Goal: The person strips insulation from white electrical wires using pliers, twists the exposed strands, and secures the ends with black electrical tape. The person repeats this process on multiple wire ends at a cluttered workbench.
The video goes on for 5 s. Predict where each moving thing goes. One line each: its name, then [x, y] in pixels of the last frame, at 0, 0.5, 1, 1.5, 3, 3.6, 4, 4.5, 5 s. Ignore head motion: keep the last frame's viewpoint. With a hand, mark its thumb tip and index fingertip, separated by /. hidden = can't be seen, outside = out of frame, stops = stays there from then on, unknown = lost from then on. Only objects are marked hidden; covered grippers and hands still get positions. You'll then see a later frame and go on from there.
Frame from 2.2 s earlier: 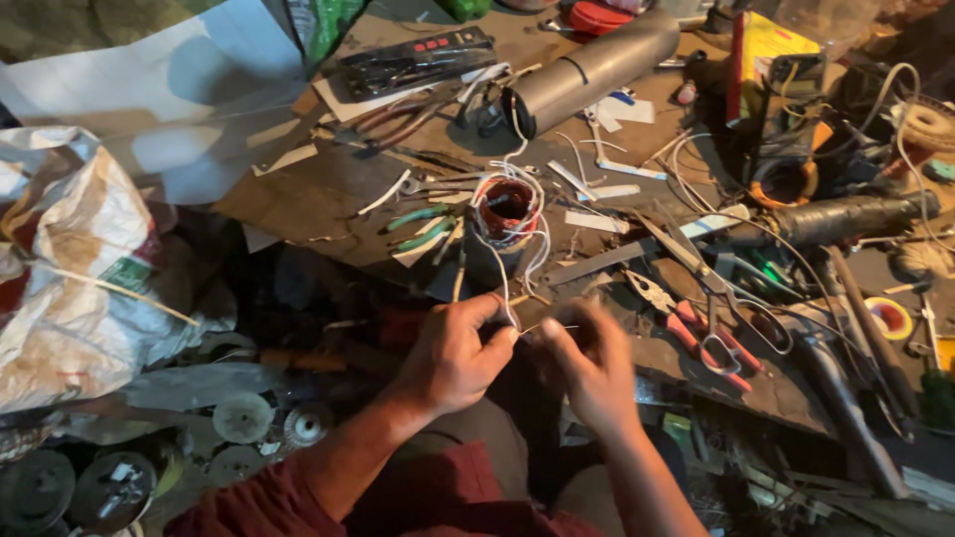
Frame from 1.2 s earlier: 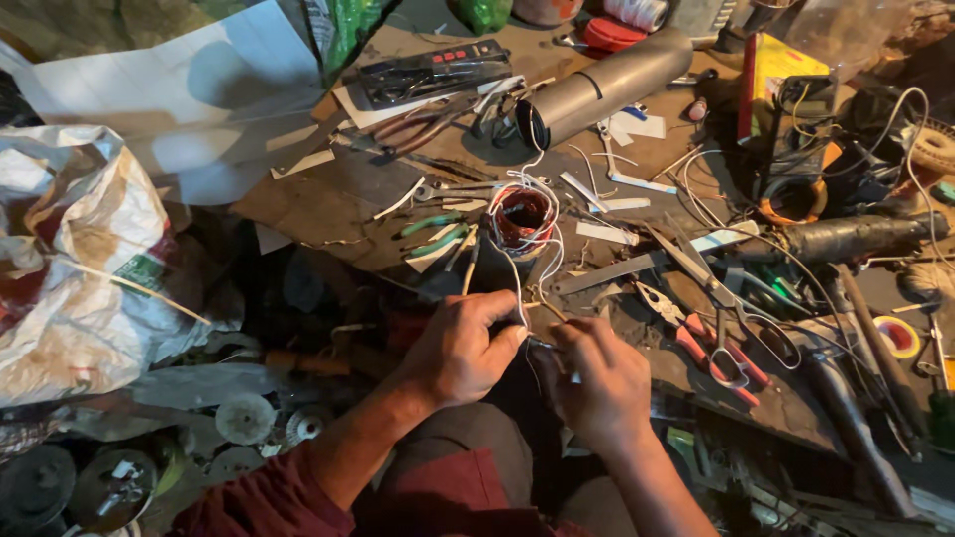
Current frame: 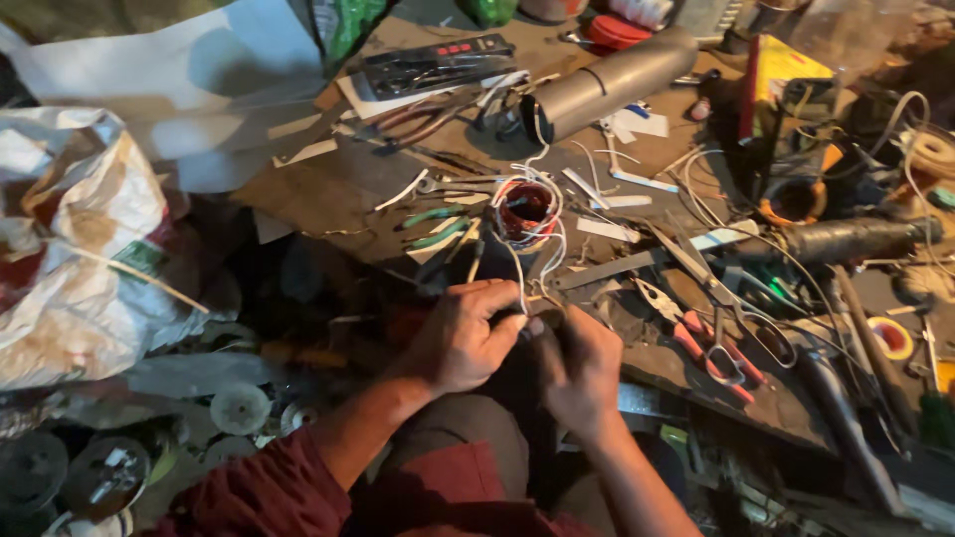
white lead wire: [519, 276] [521, 270] [517, 268] [517, 266] [511, 260] [515, 261] [508, 263] [507, 262] [498, 259]
right hand: [535, 330]/[542, 319] [545, 330]/[550, 306] [538, 307]/[534, 314] [538, 324]/[541, 308] [537, 322]/[534, 303] [542, 328]/[544, 306] [551, 297]/[549, 304] [528, 321]/[544, 309] [718, 328]/[779, 311]

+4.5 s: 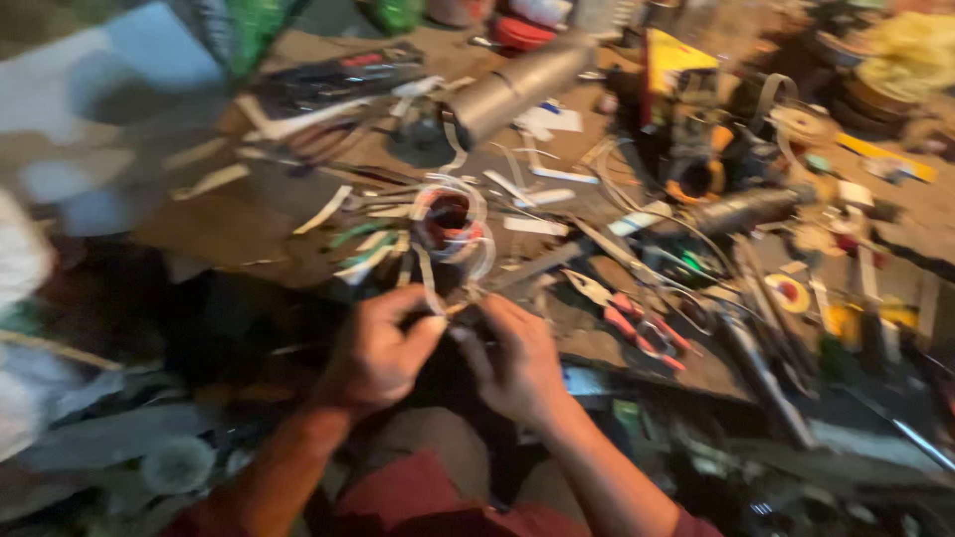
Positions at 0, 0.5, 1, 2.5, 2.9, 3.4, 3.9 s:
red-handled pliers: [619, 310] [619, 310] [619, 310] [558, 438] [556, 430] [559, 370] [540, 370]
large metal scissors: [642, 279] [642, 279] [656, 245] [644, 250] stops
white lead wire: [427, 274] [419, 271] [405, 273] [413, 289] [416, 294] [422, 293] [424, 294]
left hand: [439, 320]/[443, 324] [441, 324]/[446, 325] [426, 326]/[429, 326] [432, 346]/[437, 344] [437, 348]/[440, 346] [439, 347]/[440, 346] [435, 347]/[433, 343]
right hand: [457, 330]/[470, 315] [636, 304]/[685, 281] [667, 257]/[670, 253] [575, 480]/[551, 464] [565, 503]/[544, 440] [602, 413]/[575, 367] [586, 410]/[564, 372]

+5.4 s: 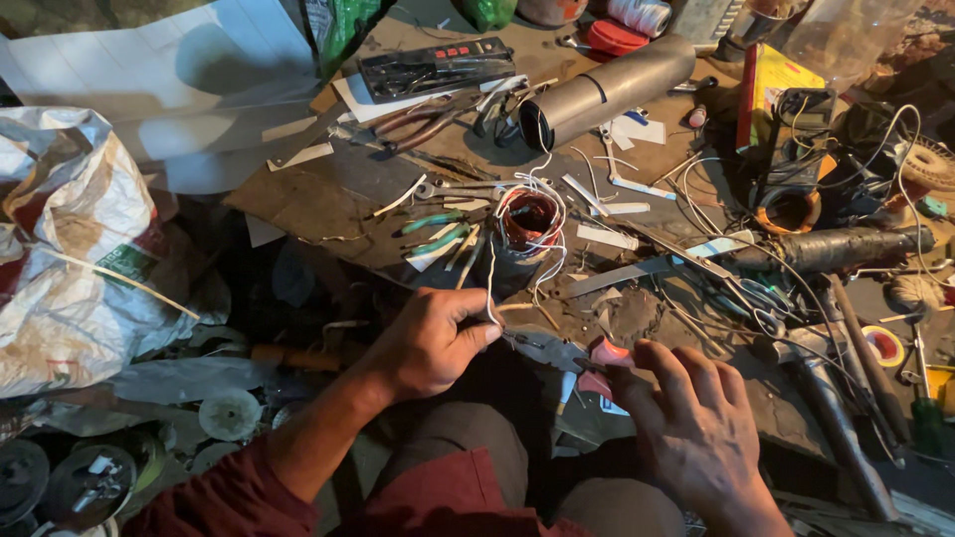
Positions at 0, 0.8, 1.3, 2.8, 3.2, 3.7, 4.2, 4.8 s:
red-handled pliers: [594, 367] [584, 412] [568, 410] [543, 391] [582, 365] [642, 340] [611, 348] [590, 378]
left hand: [495, 330]/[489, 326] [499, 320]/[496, 322] [502, 321]/[498, 325] [496, 332]/[493, 332] [494, 321]/[493, 325] [488, 313]/[489, 316] [501, 310]/[495, 318] [499, 314]/[487, 313]
right hand: [639, 413]/[614, 361] [623, 500]/[589, 416] [564, 470]/[553, 421] [552, 458]/[529, 392] [600, 428]/[589, 378] [635, 397]/[629, 334] [655, 396]/[633, 333] [643, 439]/[609, 393]

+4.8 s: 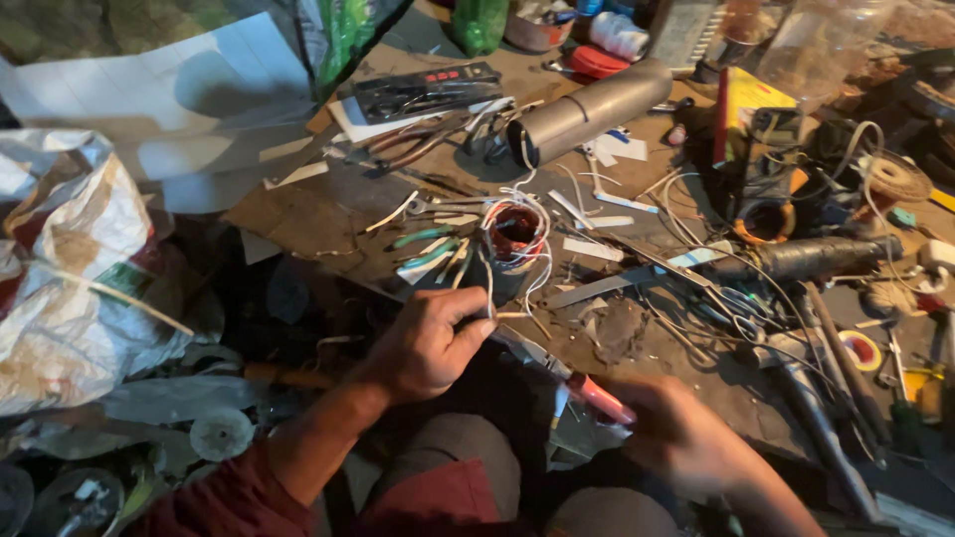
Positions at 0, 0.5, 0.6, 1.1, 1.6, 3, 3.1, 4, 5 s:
red-handled pliers: [579, 388] [610, 364] [606, 362] [591, 364] [583, 396] [568, 422] [552, 420] [534, 417] [569, 396]
white lead wire: [489, 280] [486, 279] [488, 280] [487, 283] [495, 288] [467, 292] [465, 292] [476, 303] [451, 297]
left hand: [488, 325]/[477, 324] [487, 327]/[484, 329] [489, 327]/[485, 330] [488, 327]/[480, 331] [486, 333]/[480, 330] [455, 346]/[475, 332] [452, 346]/[475, 326] [446, 360]/[475, 344] [459, 346]/[464, 350]
right hand: [632, 447]/[598, 402] [652, 431]/[624, 366] [644, 418]/[623, 367] [642, 398]/[609, 356] [652, 452]/[610, 405] [649, 487]/[587, 435] [639, 481]/[572, 432] [609, 469]/[539, 442] [619, 443]/[582, 395]

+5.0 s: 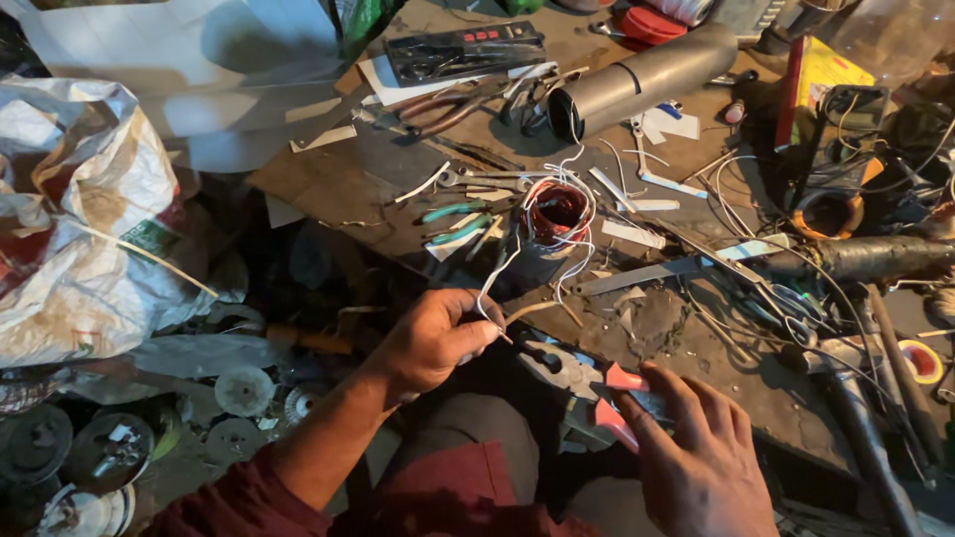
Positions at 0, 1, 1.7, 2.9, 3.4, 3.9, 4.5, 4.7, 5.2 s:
red-handled pliers: [609, 394] [583, 439] [727, 361] [719, 357] stops
white lead wire: [491, 279] [521, 283] [532, 307] [532, 307] [532, 307] [532, 307] [532, 307] [532, 307] [509, 297]
short white insulating sleeve: [425, 183] [425, 183] [425, 183] [446, 188] [436, 166] [599, 459] [587, 507] [575, 491] [584, 396]
left hand: [496, 331]/[501, 335] [515, 338]/[520, 342] outside [426, 199]/[418, 182] [421, 190]/[415, 188] [518, 485]/[546, 458] [576, 496]/[579, 488] [559, 476]/[554, 473] [518, 349]/[519, 347]
right hand: [656, 447]/[622, 393] [644, 502]/[596, 450] [727, 396]/[746, 394] unknown

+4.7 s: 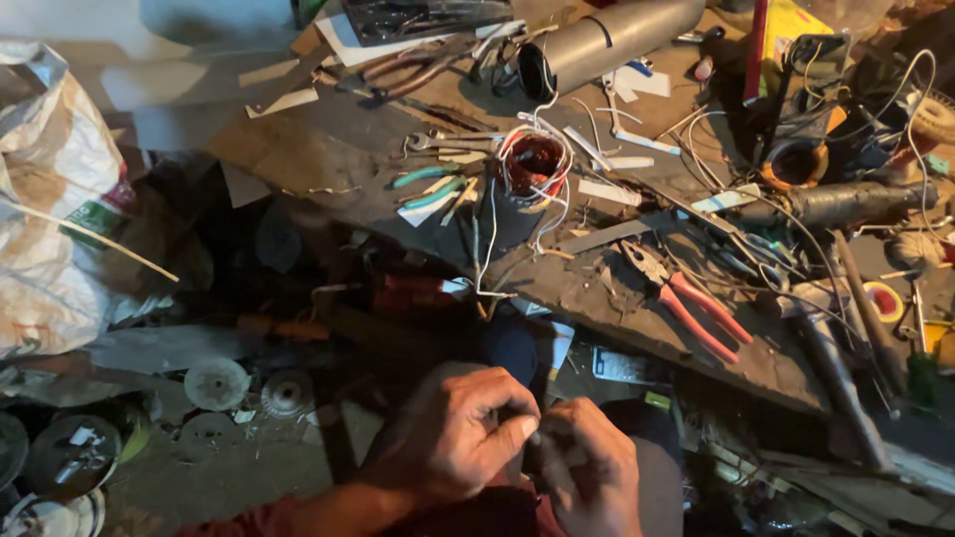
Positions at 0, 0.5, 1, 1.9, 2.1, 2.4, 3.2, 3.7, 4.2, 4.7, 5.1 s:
white lead wire: [488, 252] [465, 259] [480, 265] [476, 265] [476, 266] [482, 263] [480, 262] [484, 255] [489, 251] [499, 251] [494, 258]
short white insulating sleeve: [536, 430] [541, 343] [535, 328] [510, 317] [526, 344] [549, 381] hidden hidden [556, 376] [535, 339] [518, 309]
left hand: [523, 425]/[518, 423] [480, 315]/[480, 313] [492, 325]/[495, 323] [492, 323]/[494, 323] [491, 322]/[491, 320] [493, 319]/[490, 314] [488, 317]/[487, 313] [485, 314]/[486, 310] [489, 302]/[490, 300] [497, 300]/[498, 303] [484, 310]/[485, 308]
right hand: [541, 430]/[538, 425] [549, 363]/[545, 349] [538, 349]/[530, 335] [525, 337]/[518, 313] [525, 343]/[515, 313] [505, 311]/[512, 333] [511, 312]/[515, 319] [522, 331]/[516, 301] [513, 323]/[513, 318] [516, 321]/[517, 302] [549, 330]/[553, 318]

